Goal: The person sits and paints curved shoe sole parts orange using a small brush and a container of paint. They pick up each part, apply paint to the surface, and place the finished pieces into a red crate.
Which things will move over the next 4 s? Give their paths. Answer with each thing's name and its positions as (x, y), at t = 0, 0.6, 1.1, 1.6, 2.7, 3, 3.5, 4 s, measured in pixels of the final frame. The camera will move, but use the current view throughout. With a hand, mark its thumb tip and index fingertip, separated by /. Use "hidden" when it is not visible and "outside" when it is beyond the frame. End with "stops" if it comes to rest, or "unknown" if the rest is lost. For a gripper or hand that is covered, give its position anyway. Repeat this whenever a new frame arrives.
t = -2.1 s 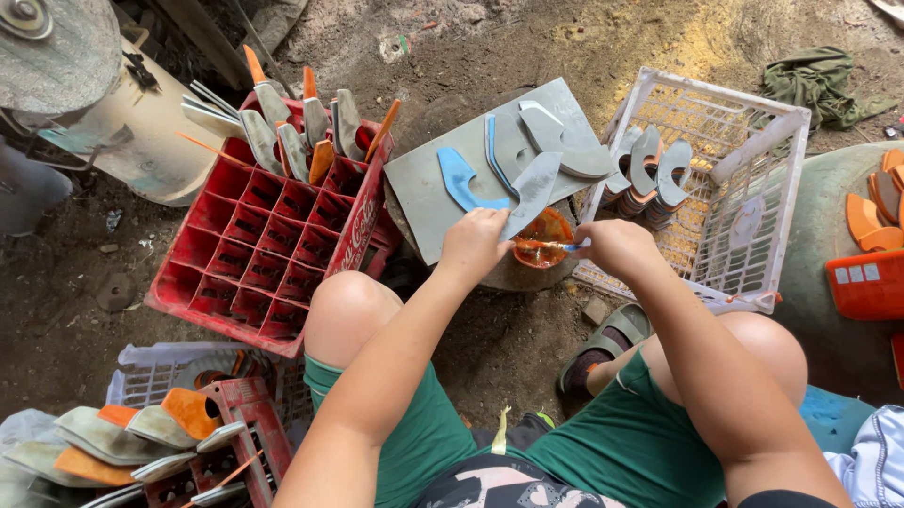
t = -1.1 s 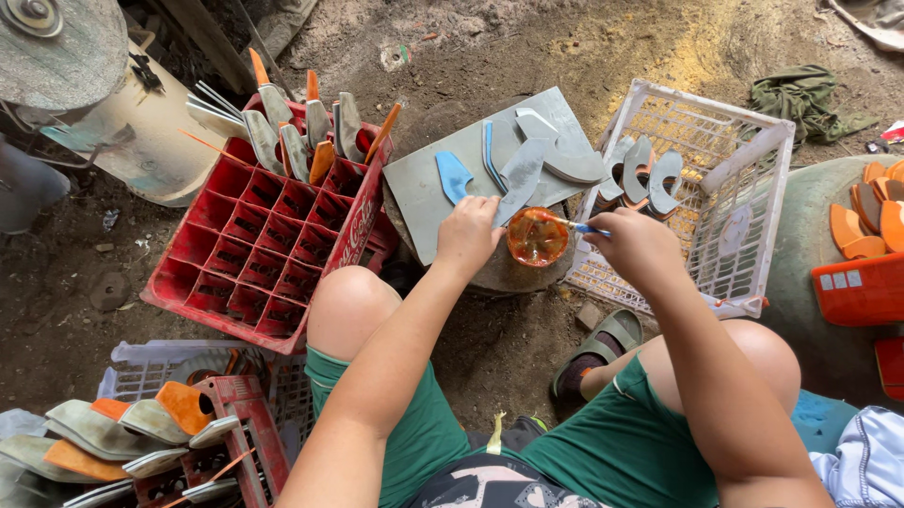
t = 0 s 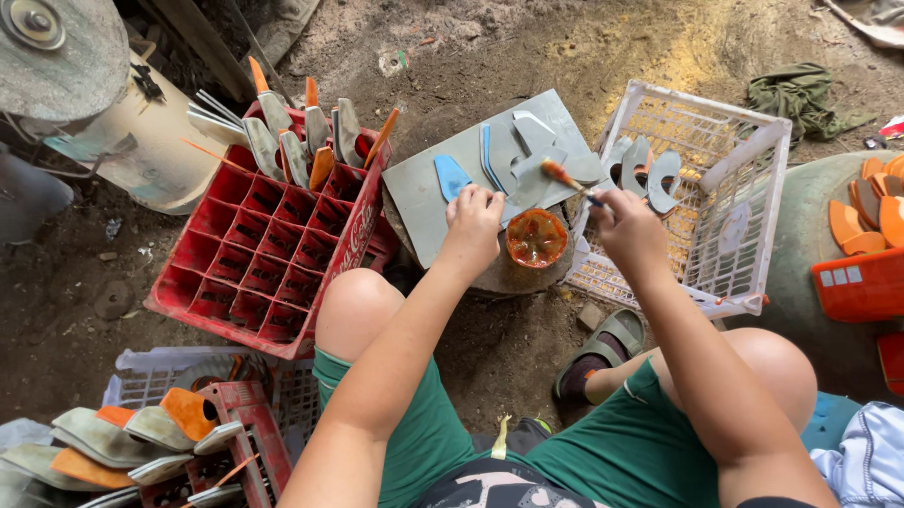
small blue-handled brush: (576, 186) (577, 188) (587, 184) (553, 245) (567, 195) (546, 206) (590, 187) (554, 248)
grey curved shoe part: (531, 183) (537, 190) (531, 186) (517, 186) (528, 190) (536, 195) (529, 187) (507, 211)
left hand: (490, 230)/(500, 198) (493, 232)/(508, 201) (492, 238)/(498, 206) (487, 237)/(489, 205) (491, 234)/(501, 201) (490, 238)/(504, 206) (494, 241)/(497, 211) (494, 236)/(510, 234)
right hand: (583, 216)/(585, 209) (580, 209)/(584, 200) (589, 212)/(593, 205) (574, 252)/(572, 245) (584, 215)/(588, 207) (567, 219)/(568, 213) (595, 214)/(598, 207) (572, 254)/(572, 250)

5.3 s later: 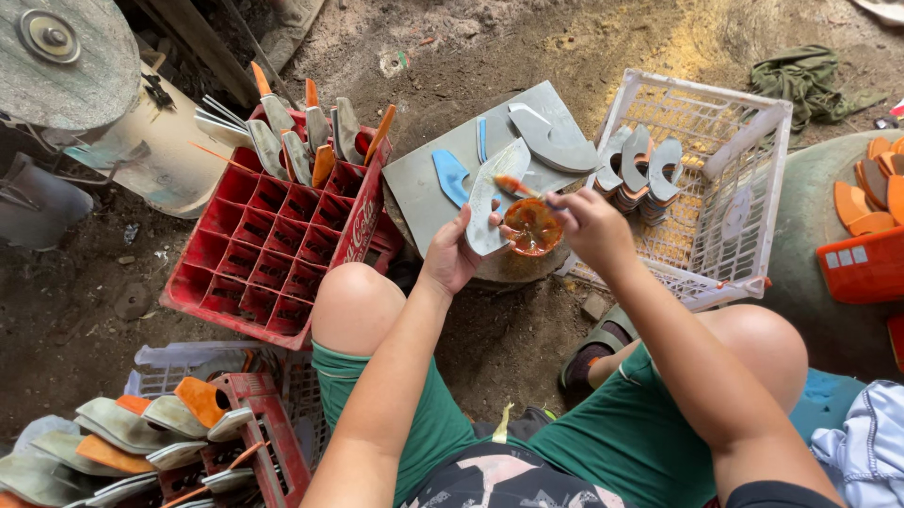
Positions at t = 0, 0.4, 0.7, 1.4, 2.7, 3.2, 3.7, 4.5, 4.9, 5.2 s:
small blue-handled brush: (537, 196) (548, 192) (546, 188) (536, 201) (532, 198) (527, 208) (559, 180) (591, 151) (586, 165) (581, 167)
grey curved shoe part: (489, 193) (486, 196) (488, 196) (477, 196) (494, 205) (472, 196) (485, 199) (520, 137) (551, 219) (559, 226)
left hand: (462, 208)/(495, 207) (456, 208)/(492, 206) (458, 211)/(496, 209) (450, 207)/(488, 206) (466, 217)/(495, 220) (446, 209)/(481, 207) (454, 214)/(490, 211) (521, 226)/(537, 224) (500, 216)/(531, 184) (499, 237)/(514, 215)
right hand: (553, 217)/(548, 204) (561, 215)/(558, 203) (560, 209)/(557, 198) (555, 215)/(552, 204) (548, 218)/(541, 208) (552, 219)/(547, 210) (563, 202)/(564, 188) (558, 193)/(556, 199) (577, 210)/(576, 211) (582, 198)/(580, 208)

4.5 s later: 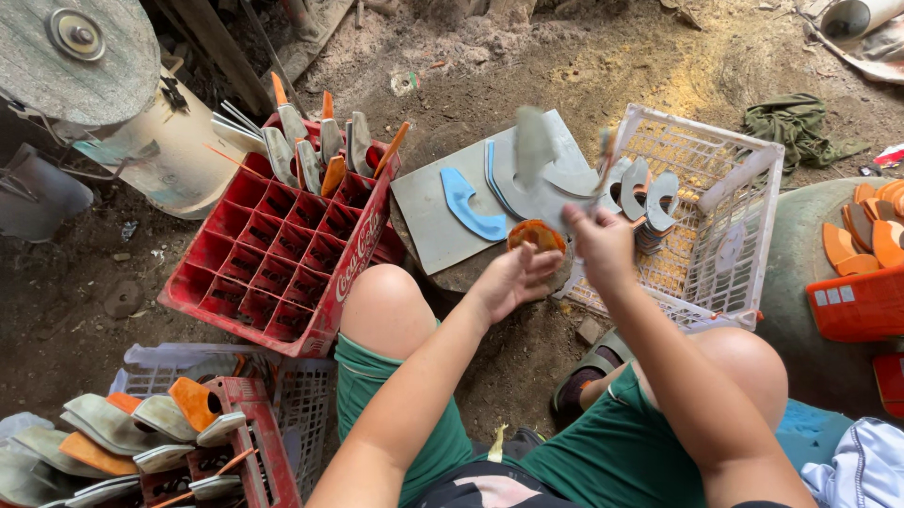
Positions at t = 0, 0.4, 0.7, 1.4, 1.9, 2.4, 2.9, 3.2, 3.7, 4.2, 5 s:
small blue-handled brush: (602, 172) (596, 185) (590, 187) (549, 252) (567, 247) (566, 234) (564, 214) (567, 211) (552, 237) (579, 215) (556, 223)
grey curved shoe part: (534, 155) (559, 235) (567, 242) (521, 216) (519, 204) (523, 206) (526, 203) (527, 206) (528, 217) (525, 221) (530, 232)
left hand: (530, 241)/(544, 240) (511, 229)/(543, 200) (508, 250)/(524, 229) (501, 259)/(492, 233) (501, 250)/(491, 220) (502, 252)/(493, 226) (505, 249)/(496, 223) (504, 249)/(498, 222) (488, 257)/(497, 225) (487, 262)/(491, 230) (491, 267)/(502, 234)
right hand: (569, 211)/(565, 216) (585, 228)/(584, 229) (591, 217)/(588, 227) (563, 257)/(559, 250) (581, 258)/(580, 250) (584, 245)/(581, 234) (568, 235)/(568, 233) (570, 235)/(568, 231) (578, 239)/(575, 233) (591, 232)/(592, 222) (571, 241)/(571, 236)

